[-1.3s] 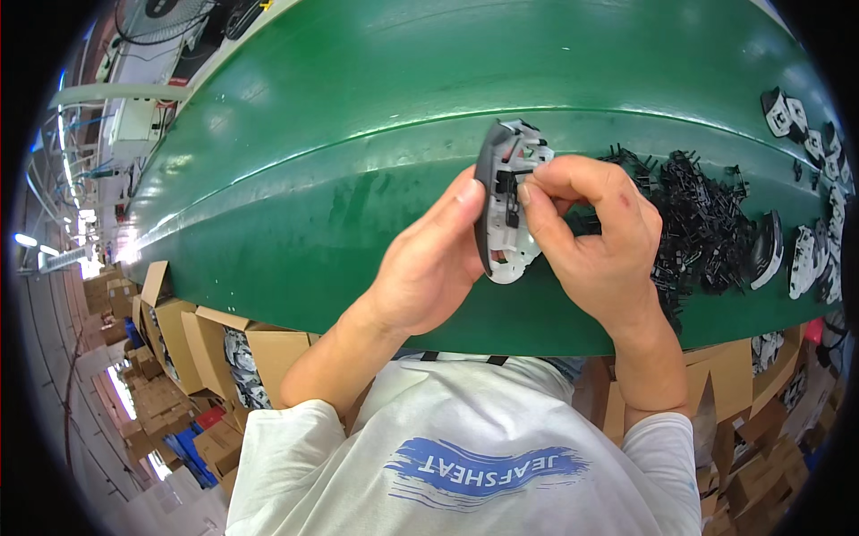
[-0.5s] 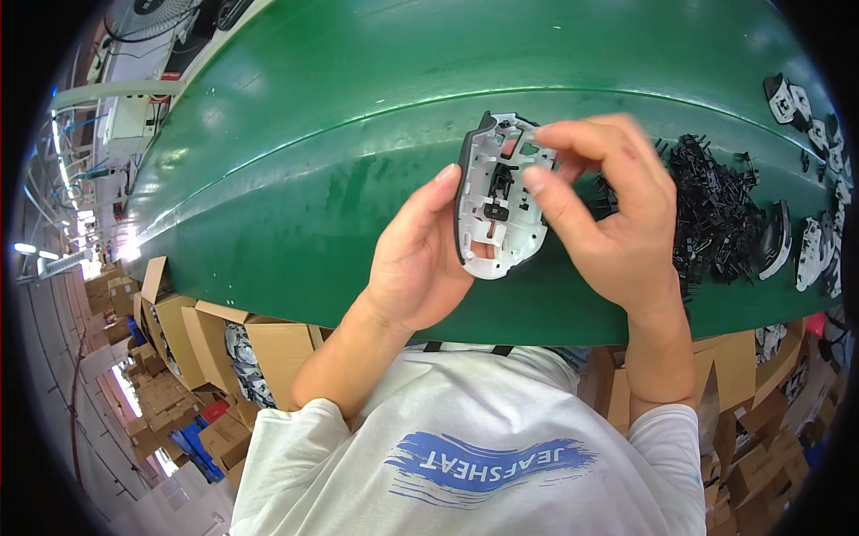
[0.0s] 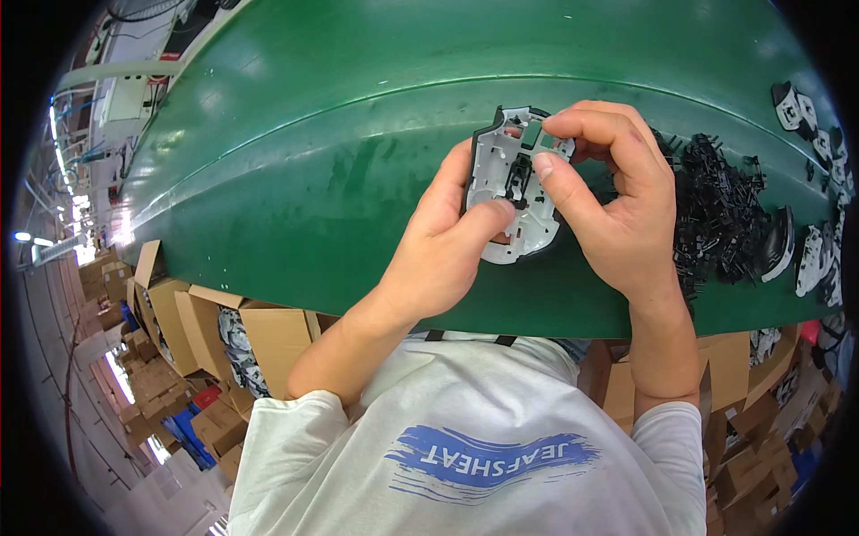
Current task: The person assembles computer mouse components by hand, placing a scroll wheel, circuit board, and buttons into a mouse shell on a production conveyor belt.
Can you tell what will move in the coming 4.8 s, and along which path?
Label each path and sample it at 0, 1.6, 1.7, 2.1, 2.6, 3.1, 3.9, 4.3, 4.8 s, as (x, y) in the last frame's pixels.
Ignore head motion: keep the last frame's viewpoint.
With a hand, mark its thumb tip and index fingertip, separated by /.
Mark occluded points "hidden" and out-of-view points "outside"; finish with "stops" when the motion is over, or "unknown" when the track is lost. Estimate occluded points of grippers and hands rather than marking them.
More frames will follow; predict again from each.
black and white mouse shell: (517, 185) (461, 222) (452, 224) (210, 301) hidden hidden hidden hidden hidden
black and white mouse shell: (785, 106) (785, 106) (785, 106) (785, 106) (785, 106) (785, 106) outside (490, 133) (544, 166)
small black plastic bracket: (518, 181) (459, 223) (450, 224) hidden hidden hidden hidden hidden hidden
small black plastic bracket: hidden hidden hidden hidden hidden hidden (600, 120) (515, 190) (552, 171)
left hand: (504, 208)/(509, 136) (404, 174)/(457, 140) (393, 178)/(447, 142) (192, 313)/(203, 292) (259, 385)/(258, 391) outside outside (428, 143)/(508, 122) (503, 163)/(549, 138)
right hand: (550, 161)/(554, 128) (557, 252)/(533, 126) (564, 235)/(548, 122) (630, 186)/(626, 154) (616, 184)/(609, 154) (579, 167)/(572, 152) (603, 139)/(613, 119) (531, 184)/(543, 168) (564, 156)/(578, 155)

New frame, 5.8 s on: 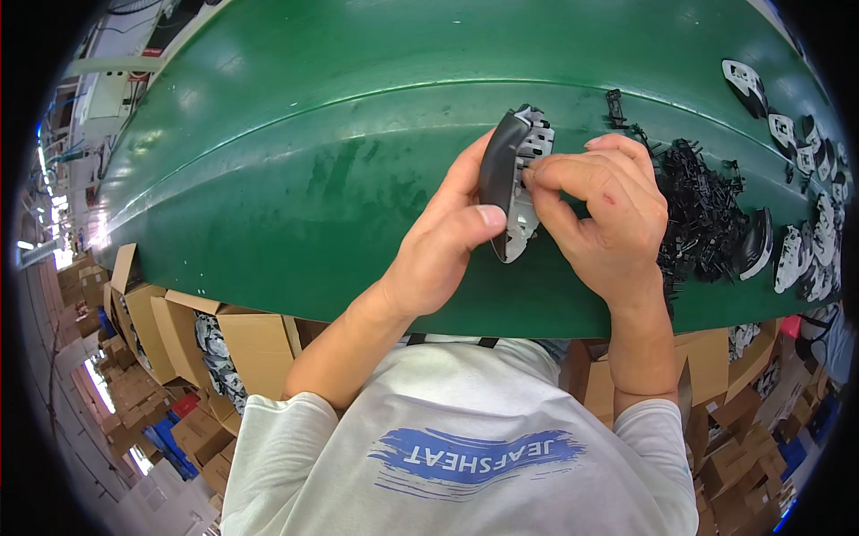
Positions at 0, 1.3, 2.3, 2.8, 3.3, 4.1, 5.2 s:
black and white mouse shell: (514, 182) (522, 193) (521, 161) (517, 175) (506, 187) (492, 201) hidden
small black plastic bracket: (521, 178) (517, 187) (527, 158) (521, 168) (510, 171) (509, 197) hidden
left hand: (489, 204)/(513, 140) (464, 181)/(525, 142) (501, 179)/(500, 131) (500, 183)/(499, 141) (499, 189)/(504, 134) (435, 138)/(521, 140) (168, 321)/(166, 331)
right hand: (538, 175)/(546, 176) (541, 178)/(539, 124) (535, 180)/(557, 95) (530, 178)/(546, 95) (533, 198)/(542, 96) (562, 224)/(542, 107) (600, 189)/(598, 172)

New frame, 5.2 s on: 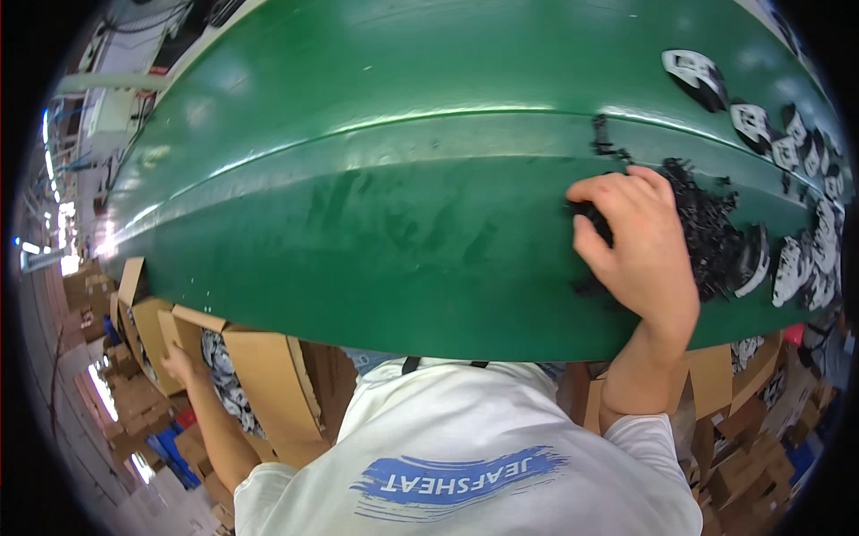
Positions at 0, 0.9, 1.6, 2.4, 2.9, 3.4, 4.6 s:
black and white mouse shell: (695, 78) (688, 70) (479, 140) (542, 208) (532, 214) (513, 221) (523, 216)
small black plastic bracket: hidden (566, 169) (524, 197) (536, 208) (528, 207) (505, 211) (524, 212)
left hand: (169, 338)/(167, 347) (669, 85)/(683, 50) (425, 132)/(500, 119) (501, 209)/(532, 178) (453, 196)/(532, 196) (458, 204)/(519, 208) (477, 202)/(522, 212)
right hand: (588, 216)/(585, 199) (594, 174)/(591, 159) (548, 207)/(556, 174) (554, 199)/(578, 195) (546, 207)/(566, 217) (533, 217)/(543, 221) (546, 206)/(553, 198)

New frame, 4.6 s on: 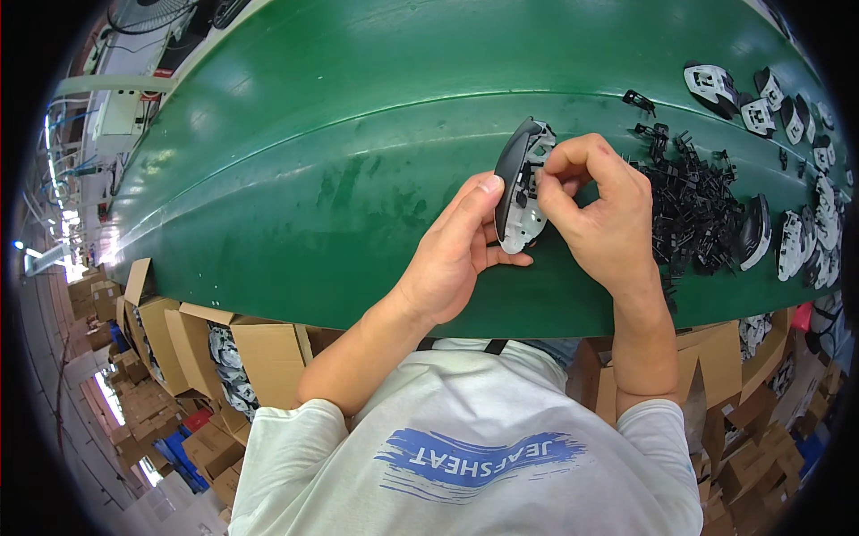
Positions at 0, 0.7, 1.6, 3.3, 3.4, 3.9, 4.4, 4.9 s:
black and white mouse shell: (525, 185) (507, 197) (512, 199) (508, 230) (507, 229) (513, 232) (178, 352) hidden
small black plastic bracket: (526, 184) (500, 192) (509, 198) (504, 230) (505, 229) (515, 232) hidden hidden
left hand: (482, 176)/(526, 187) (457, 189)/(508, 185) (498, 220)/(503, 173) (481, 191)/(505, 155) (472, 177)/(508, 152) (444, 161)/(517, 161) (165, 343)/(173, 328) (216, 373)/(217, 389)
right hand: (547, 178)/(553, 168) (522, 191)/(531, 181) (525, 193)/(533, 135) (540, 246)/(514, 133) (540, 245)/(514, 133) (554, 242)/(522, 132) (585, 176)/(587, 130) (565, 174)/(571, 162)

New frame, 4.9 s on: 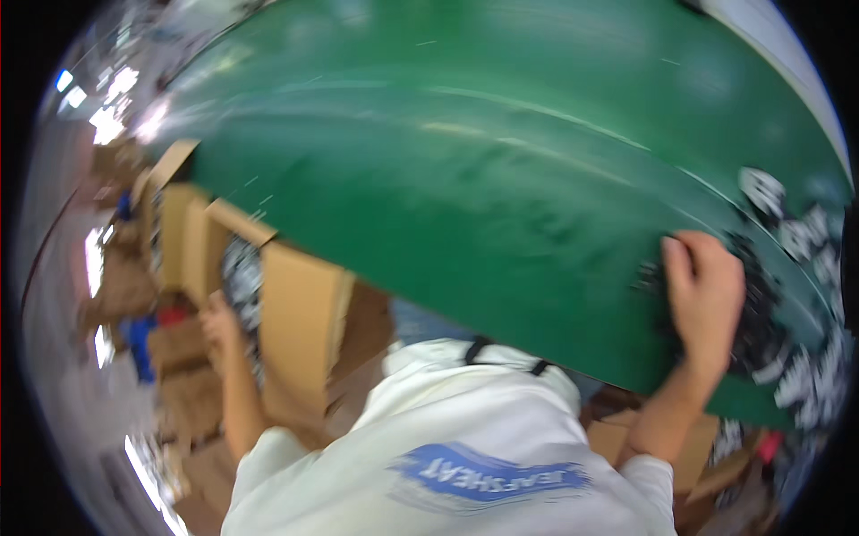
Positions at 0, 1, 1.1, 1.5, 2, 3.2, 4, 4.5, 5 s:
black and white mouse shell: (761, 193) (771, 167) (760, 179) (676, 251) (665, 259) (662, 258) (349, 168) (257, 282) hidden
small black plastic bracket: hidden (701, 235) (712, 246) (660, 246) (650, 248) (641, 247) hidden hidden hidden
left hand: (237, 276)/(230, 291) (764, 148)/(751, 126) (731, 125)/(732, 138) (618, 202)/(667, 213) (623, 212)/(658, 221) (624, 257)/(636, 213) (337, 181)/(342, 159) (236, 276)/(239, 276) (613, 81)/(617, 60)
right hand: (680, 254)/(687, 246) (704, 251)/(711, 242) (712, 258)/(717, 246) (672, 253)/(681, 248) (655, 257)/(665, 253) (647, 271)/(682, 202) (671, 277)/(691, 241) (691, 267)/(692, 260) (637, 273)/(658, 265)

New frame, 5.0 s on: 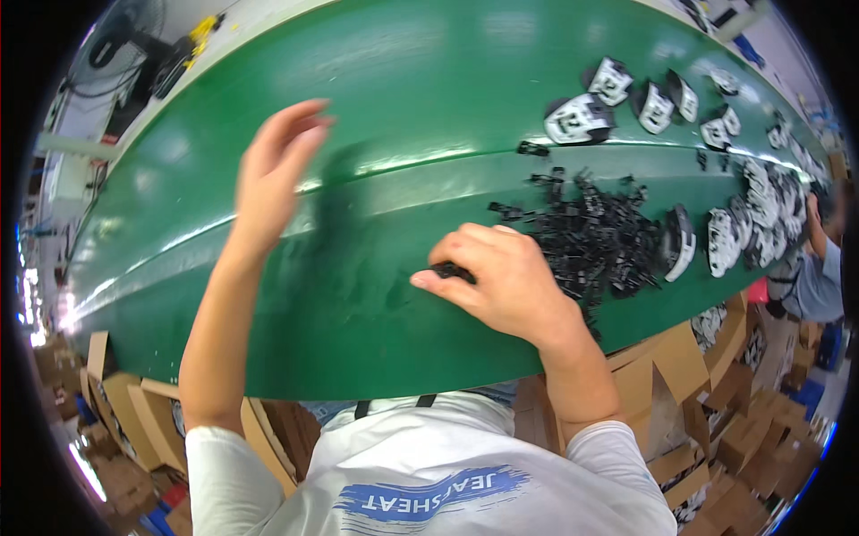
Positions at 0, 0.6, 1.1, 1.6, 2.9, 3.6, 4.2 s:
black and white mouse shell: (578, 119) (490, 77) (282, 283) (290, 279) (294, 308) (321, 346) (344, 348)
small black plastic bracket: (451, 272) (453, 265) (438, 257) (426, 260) (358, 358) (348, 331) (375, 334)
left hand: (315, 135)/(321, 109) (496, 108)/(476, 56) (289, 294)/(284, 251) (296, 283)/(308, 241) (293, 302)/(330, 274) (303, 354)/(350, 293) (327, 354)/(373, 298)
right hand: (428, 282)/(447, 261) (472, 269)/(445, 241) (444, 268)/(442, 246) (441, 264)/(429, 241) (370, 362)/(362, 348) (362, 331)/(367, 331) (388, 324)/(388, 330)

